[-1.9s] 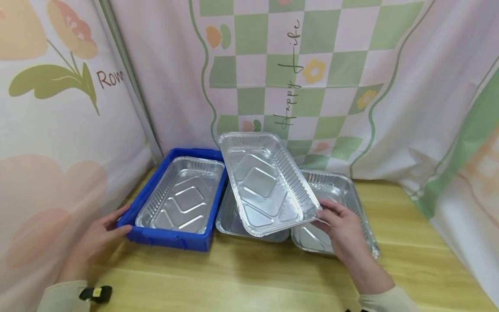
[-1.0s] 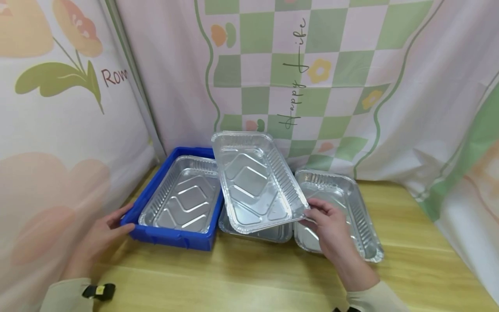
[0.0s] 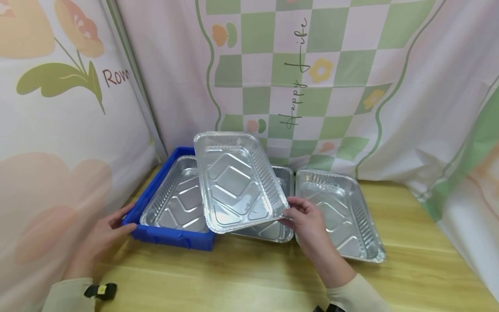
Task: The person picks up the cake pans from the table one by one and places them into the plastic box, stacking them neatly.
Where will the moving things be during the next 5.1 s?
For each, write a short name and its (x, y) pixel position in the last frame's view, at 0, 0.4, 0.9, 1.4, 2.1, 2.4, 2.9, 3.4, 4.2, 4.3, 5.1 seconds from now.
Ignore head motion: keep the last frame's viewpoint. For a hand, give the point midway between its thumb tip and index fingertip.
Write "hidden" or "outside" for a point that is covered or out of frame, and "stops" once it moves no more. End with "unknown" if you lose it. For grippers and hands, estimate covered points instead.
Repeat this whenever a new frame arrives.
rectangular foil cake pan: (237, 182) (230, 182) (222, 181) (212, 181) (203, 181) (198, 182) (193, 181) (188, 174) (190, 180) (189, 188) (189, 190)
right hand: (294, 206) (286, 206) (276, 205) (265, 205) (253, 205) (248, 205) (240, 204) (232, 202) (223, 205) (223, 205) (220, 207)

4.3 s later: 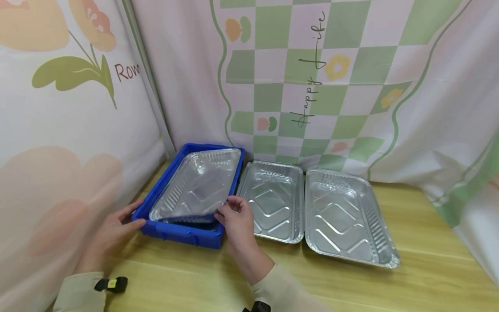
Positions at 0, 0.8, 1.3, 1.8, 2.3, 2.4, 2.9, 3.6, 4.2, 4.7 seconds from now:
right hand: (232, 204) (230, 206) (246, 205) (266, 203) (283, 201) (288, 200) (314, 199) (353, 200) (385, 205) (404, 215)

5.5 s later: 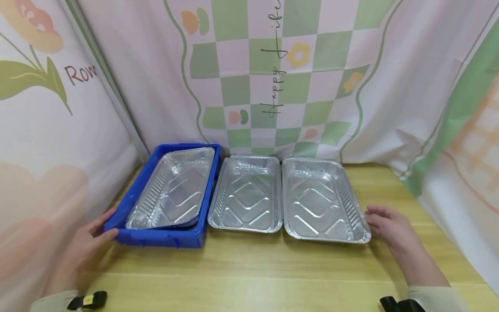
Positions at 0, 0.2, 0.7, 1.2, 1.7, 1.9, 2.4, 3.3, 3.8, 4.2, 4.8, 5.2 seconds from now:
rectangular foil cake pan: (322, 200) (322, 200) (322, 200) (322, 201) (322, 201) (322, 201) (323, 201) (325, 198) (322, 194) (318, 188) (307, 184) (301, 185)
right hand: (374, 213) (373, 217) (373, 222) (373, 222) (376, 223) (376, 222) (378, 220) (383, 218) (381, 216) (376, 211) (365, 205) (359, 203)

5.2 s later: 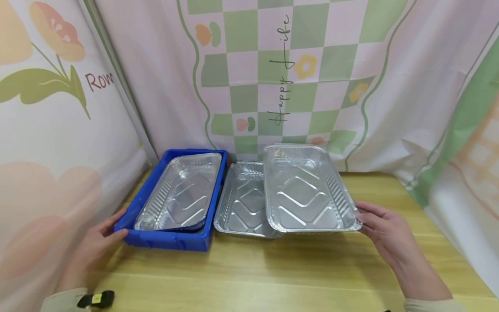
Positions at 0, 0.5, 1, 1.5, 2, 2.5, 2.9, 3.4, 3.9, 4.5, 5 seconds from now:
rectangular foil cake pan: (306, 190) (300, 187) (294, 183) (287, 183) (280, 184) (274, 182) (268, 182) (260, 182) (251, 184) (240, 187) (233, 189)
right hand: (365, 209) (358, 206) (351, 204) (344, 202) (336, 203) (330, 202) (323, 201) (316, 200) (306, 200) (295, 201) (287, 203)

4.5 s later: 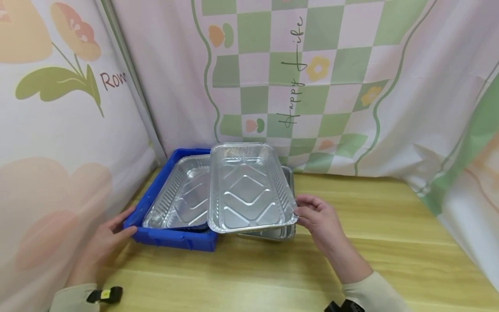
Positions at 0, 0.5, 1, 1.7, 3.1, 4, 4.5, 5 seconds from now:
rectangular foil cake pan: (249, 188) (242, 191) (234, 187) (226, 185) (197, 185) (185, 184) (188, 186) (191, 188)
right hand: (304, 205) (296, 206) (288, 204) (279, 202) (246, 203) (228, 202) (227, 200) (233, 202)

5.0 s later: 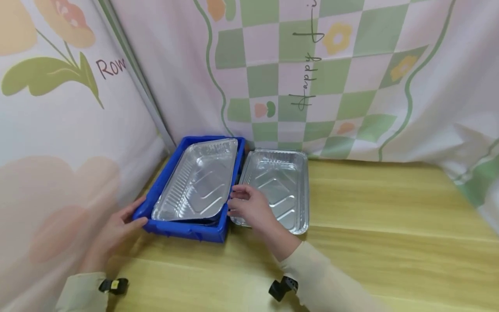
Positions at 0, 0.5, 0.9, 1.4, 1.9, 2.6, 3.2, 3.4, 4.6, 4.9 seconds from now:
rectangular foil cake pan: (274, 190) (274, 190) (274, 190) (274, 190) (274, 190) (274, 190) (265, 196) (265, 197) (268, 198) (271, 197)
right hand: (241, 195) (287, 191) (314, 191) (327, 207) (320, 213) (318, 214) (317, 214) (318, 214) (322, 213) (325, 212)

